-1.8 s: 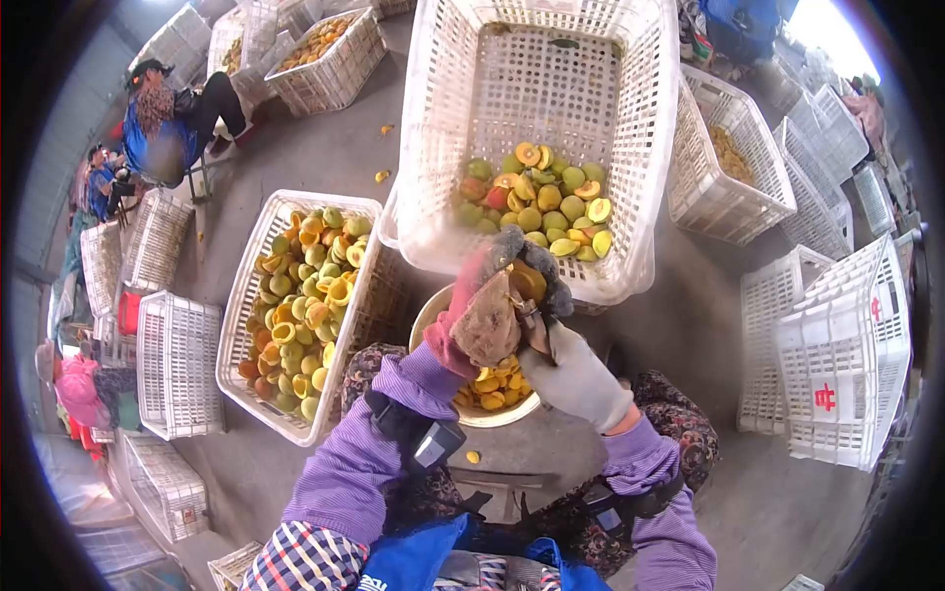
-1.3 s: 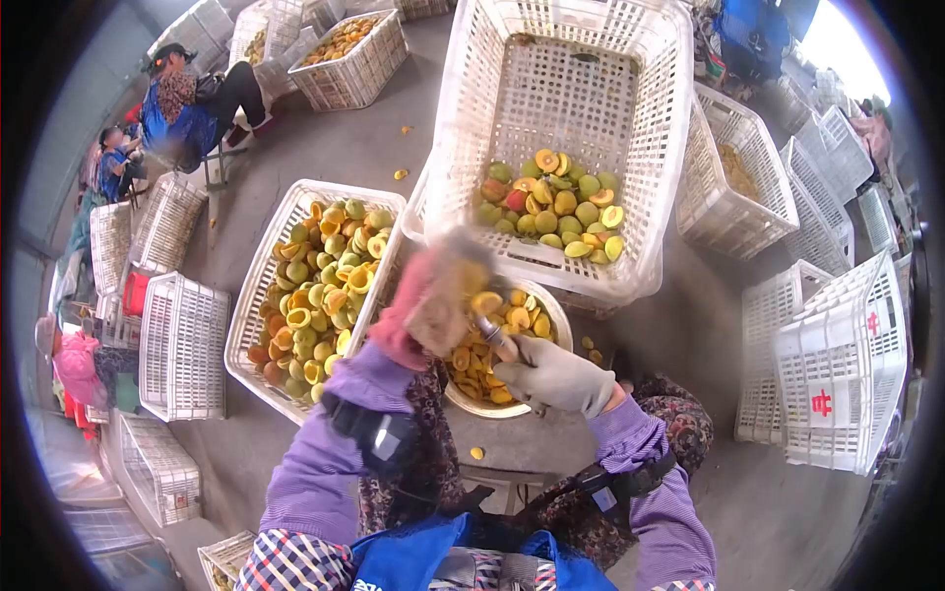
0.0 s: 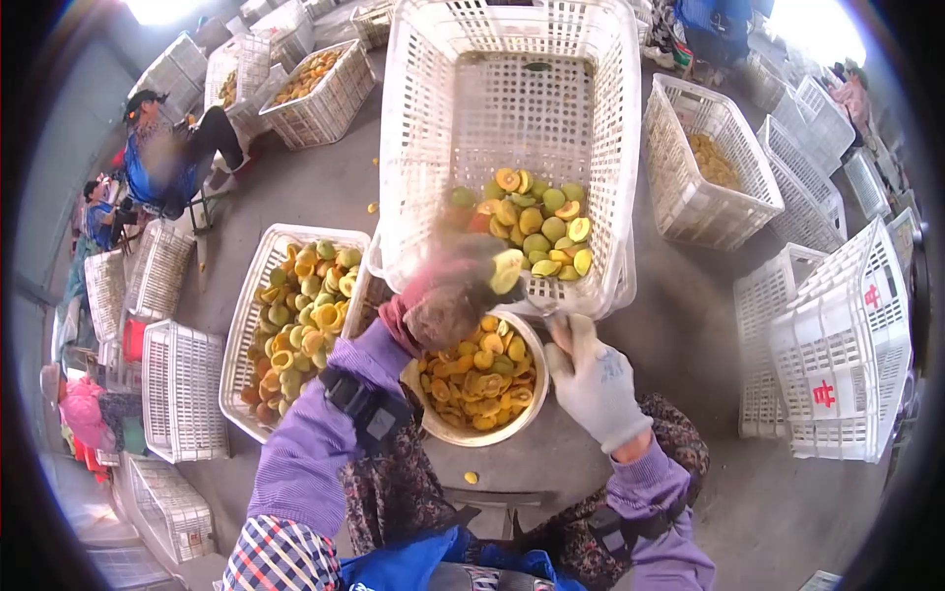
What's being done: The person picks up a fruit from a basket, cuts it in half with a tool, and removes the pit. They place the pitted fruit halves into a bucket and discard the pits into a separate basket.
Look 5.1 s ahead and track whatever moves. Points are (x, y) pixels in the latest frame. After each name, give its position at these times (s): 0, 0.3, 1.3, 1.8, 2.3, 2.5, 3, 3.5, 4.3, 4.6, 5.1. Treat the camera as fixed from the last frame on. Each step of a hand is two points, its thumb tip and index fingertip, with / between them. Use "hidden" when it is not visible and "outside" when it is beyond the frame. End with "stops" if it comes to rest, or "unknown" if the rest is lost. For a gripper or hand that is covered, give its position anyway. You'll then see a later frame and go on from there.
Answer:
metal pitting tool with wooden handle: (558, 327) (513, 329) (496, 332) (496, 335) (497, 335) (501, 338) (508, 333) (518, 330) (499, 342) (485, 357) (482, 389)
yellow-green fruit half: (506, 270) (483, 285) (479, 291) (479, 295) (476, 295) (477, 302) (487, 292) (488, 293) (486, 298) (483, 314) hidden
left hand: (485, 266)/(498, 251) (475, 295)/(484, 253) (450, 264)/(479, 273) (463, 265)/(484, 270) (458, 266)/(480, 271) (481, 288)/(493, 285) (471, 258)/(502, 269) (505, 313)/(507, 270) (464, 269)/(486, 267) (483, 300)/(497, 281) (370, 282)/(363, 262)
right hand: (551, 348)/(562, 326) (519, 351)/(522, 328) (494, 359)/(498, 326) (497, 360)/(496, 330) (492, 357)/(493, 335) (501, 360)/(500, 338) (502, 357)/(497, 333) (517, 348)/(528, 319) (491, 370)/(489, 357) (476, 394)/(479, 394) (499, 404)/(504, 395)

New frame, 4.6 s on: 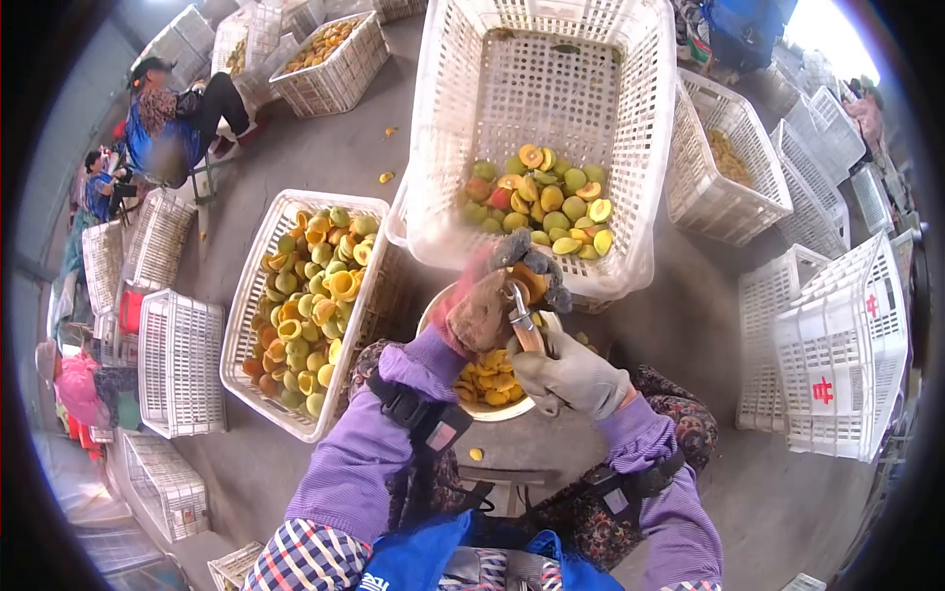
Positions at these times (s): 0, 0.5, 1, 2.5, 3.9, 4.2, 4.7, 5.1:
metal pitting tool with wooden handle: (524, 327) (508, 362) (574, 361) (557, 306) (622, 324) (642, 319) (572, 290) (543, 301)
yellow-green fruit half: hidden hidden hidden hidden hidden hidden (544, 255) (525, 258)
left hand: (529, 268)/(541, 251) (399, 247)/(391, 227) (530, 194)/(525, 184) (533, 240)/(551, 240) (530, 196)/(523, 185) (528, 204)/(528, 189) (547, 263)/(549, 221) (512, 263)/(517, 234)
right hand: (514, 364)/(516, 364) (524, 377)/(529, 369) (592, 383)/(605, 375) (547, 329)/(548, 303) (623, 339)/(631, 328) (641, 335)/(649, 310) (571, 314)/(581, 293) (547, 325)/(555, 299)

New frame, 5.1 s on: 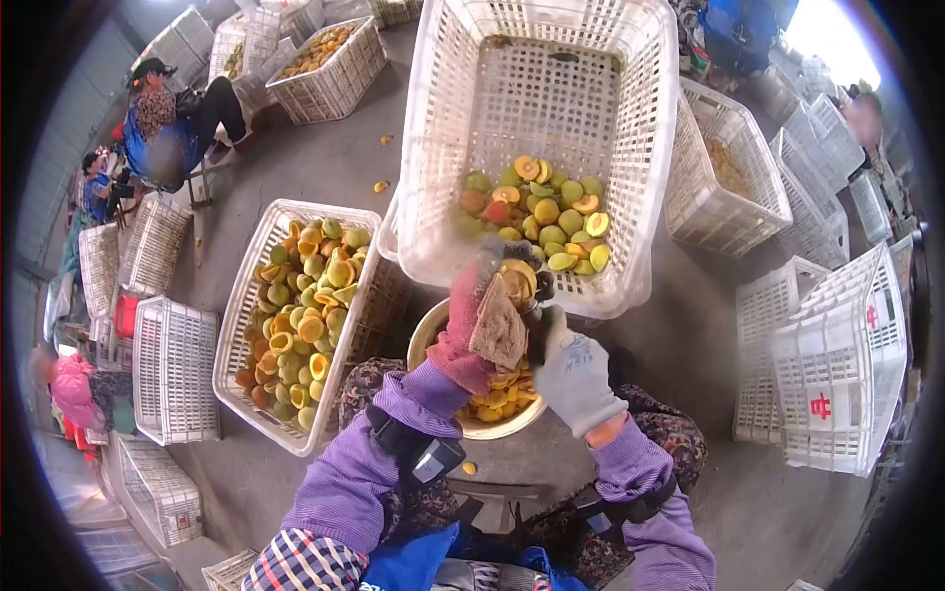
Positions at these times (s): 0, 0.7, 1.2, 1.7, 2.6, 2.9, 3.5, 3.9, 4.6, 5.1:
metal pitting tool with wooden handle: (536, 324) (477, 361) (518, 373) (584, 365) (541, 317) (538, 321) (544, 340) (531, 339) (511, 343) (484, 357)
yellow-green fruit half: (517, 281) (461, 307) hidden hidden hidden hidden hidden hidden hidden hidden
yellow-green fruit half: hidden hidden hidden hidden (521, 274) (513, 288) (521, 305) (526, 297) (510, 308) (466, 308)
left hand: (503, 286)/(510, 255) (455, 282)/(470, 273) (510, 242)/(511, 221) (559, 211)/(546, 193) (538, 298)/(527, 245) (523, 313)/(524, 276) (521, 296)/(540, 262) (513, 284)/(528, 266) (499, 275)/(529, 283) (474, 289)/(492, 275)
right hand: (539, 348)/(548, 321) (472, 393)/(477, 391) (540, 399)/(540, 367) (594, 390)/(601, 369) (536, 341)/(547, 321) (532, 349)/(543, 321) (544, 360)/(554, 336) (526, 358)/(532, 337) (503, 373)/(509, 375) (481, 387)/(477, 362)

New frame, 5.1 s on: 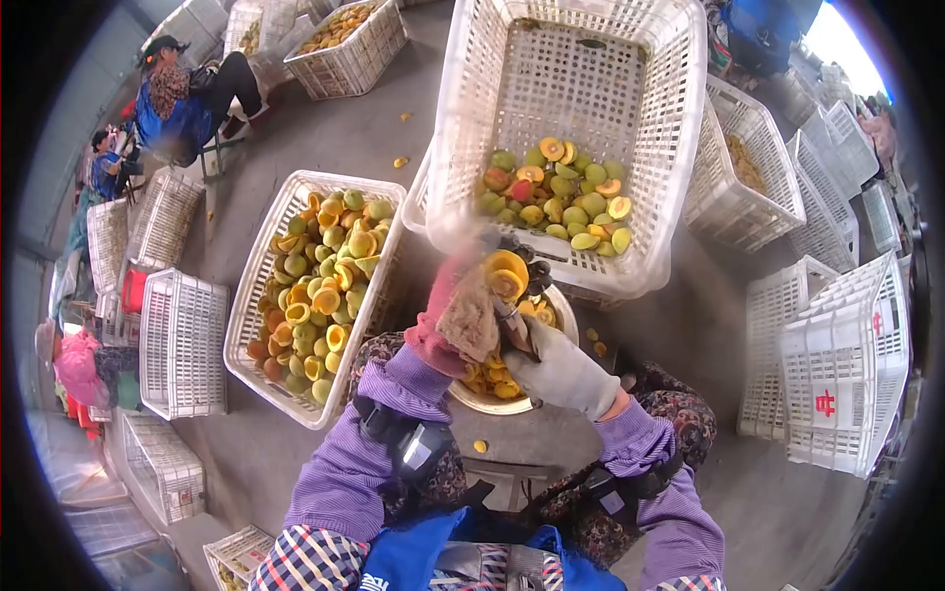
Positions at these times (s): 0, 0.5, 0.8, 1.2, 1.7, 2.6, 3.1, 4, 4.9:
metal pitting tool with wooden handle: (515, 327) (521, 346) (540, 349) (574, 355) (585, 300) (534, 281) (532, 287) (530, 307) (522, 318)
yellow-green fruit half: (505, 275) (342, 239) hidden hidden hidden hidden hidden hidden hidden
yellow-green fruit half: hidden hidden hidden hidden (554, 259) (490, 231) (505, 243) (525, 261) (517, 271)
left hand: (515, 256)/(530, 244) (361, 237)/(347, 222) (536, 210)/(538, 200) (554, 207)/(553, 201) (555, 255)/(570, 230) (496, 273)/(491, 223) (518, 280)/(512, 231) (514, 234)/(532, 237) (505, 259)/(516, 242)
right hand: (511, 357)/(508, 332) (541, 364)/(547, 357) (546, 371)/(550, 359) (581, 374)/(590, 361) (583, 319)/(596, 306) (531, 299)/(533, 268) (536, 310)/(542, 284) (526, 326)/(529, 304) (513, 347)/(506, 330)

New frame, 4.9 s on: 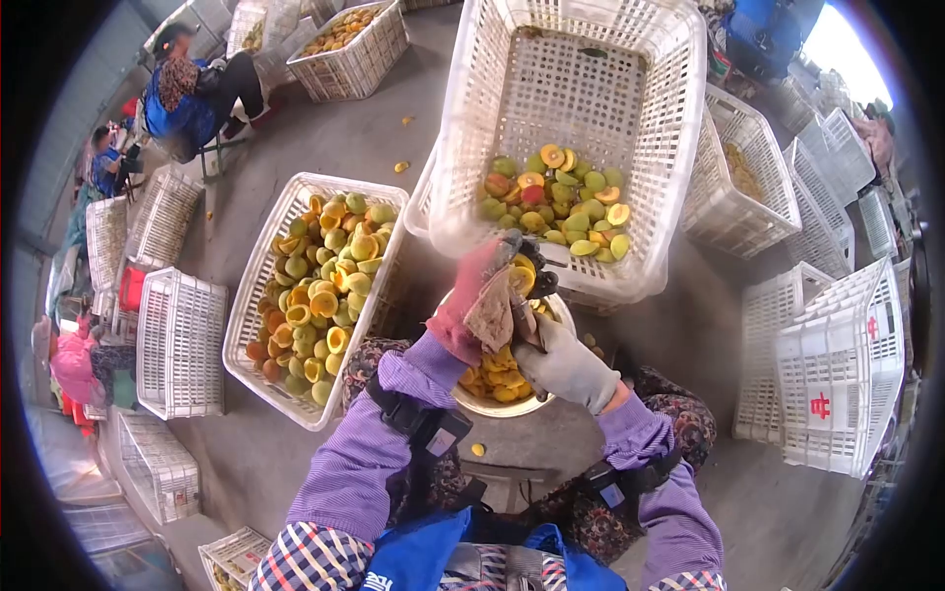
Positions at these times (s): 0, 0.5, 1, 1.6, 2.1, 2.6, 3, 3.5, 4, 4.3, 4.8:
metal pitting tool with wooden handle: (524, 321) (514, 336) (523, 342) (534, 340) (573, 379) (631, 283) (558, 305) (556, 296) (558, 307) (545, 314) (553, 322)
yellow-green fruit half: (520, 275) (395, 245) hidden hidden hidden hidden hidden hidden hidden hidden hidden
yellow-green fruit half: hidden hidden hidden hidden hidden (602, 253) (529, 264) (534, 264) (542, 269) (543, 275) (551, 281)
left hand: (508, 263)/(518, 247) (416, 254)/(407, 218) (461, 295)/(479, 273) (515, 317)/(531, 304) (576, 233)/(581, 224) (598, 244)/(613, 225) (535, 294)/(528, 246) (536, 264)/(531, 233) (526, 255)/(547, 246) (523, 253)/(546, 246) (535, 240)/(564, 259)
right hand: (515, 349)/(509, 332) (521, 360)/(528, 327) (529, 365)/(539, 338) (548, 365)/(552, 333) (593, 395)/(596, 385) (627, 310)/(638, 287) (560, 328)/(569, 302) (556, 323)/(566, 295) (558, 334)/(569, 307) (540, 348)/(547, 320) (544, 354)/(549, 347)

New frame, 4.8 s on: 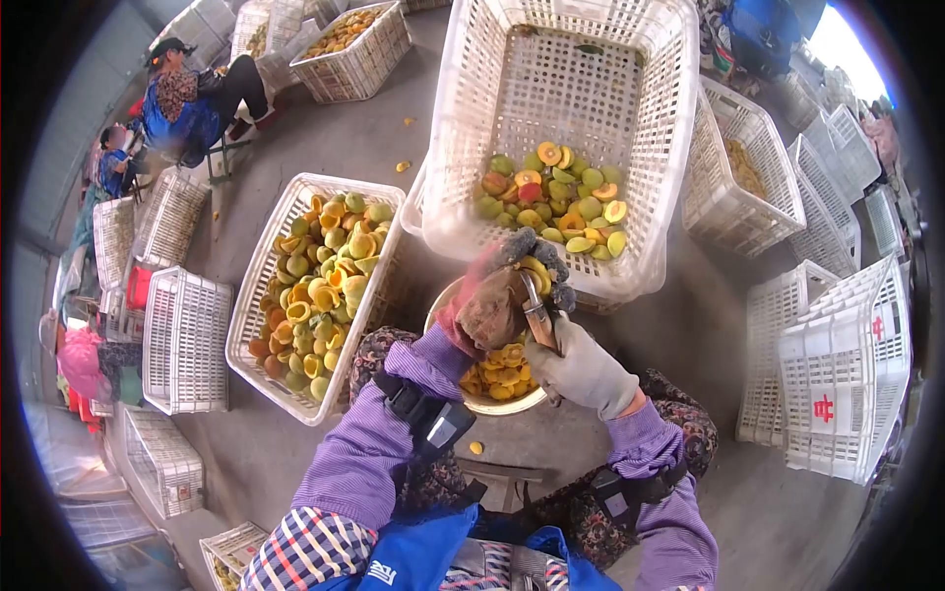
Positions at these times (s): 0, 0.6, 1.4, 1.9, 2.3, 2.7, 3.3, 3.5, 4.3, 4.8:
metal pitting tool with wooden handle: (539, 319) (528, 327) (531, 350) (611, 353) (587, 301) (567, 299) (719, 331) (747, 350) (611, 308) (573, 311)
yellow-green fruit half: hidden hidden hidden hidden (561, 263) (516, 266) hidden hidden hidden hidden
yellow-green fruit half: hidden hidden hidden hidden hidden hidden hidden hidden (590, 278) (565, 270)
left hand: (516, 235)/(547, 254) (519, 253)/(541, 257) (399, 236)/(398, 217) (584, 241)/(585, 229) (571, 274)/(577, 236) (512, 259)/(523, 227) (582, 212)/(590, 193) (618, 214)/(623, 194) (580, 270)/(591, 248) (542, 244)/(567, 240)
right hand: (529, 351)/(535, 344) (527, 356)/(535, 327) (543, 374)/(551, 350) (620, 372)/(632, 369) (587, 331)/(600, 315) (567, 328)/(580, 315) (695, 346)/(711, 326) (722, 365)/(734, 340) (611, 340)/(620, 316) (569, 334)/(582, 308)

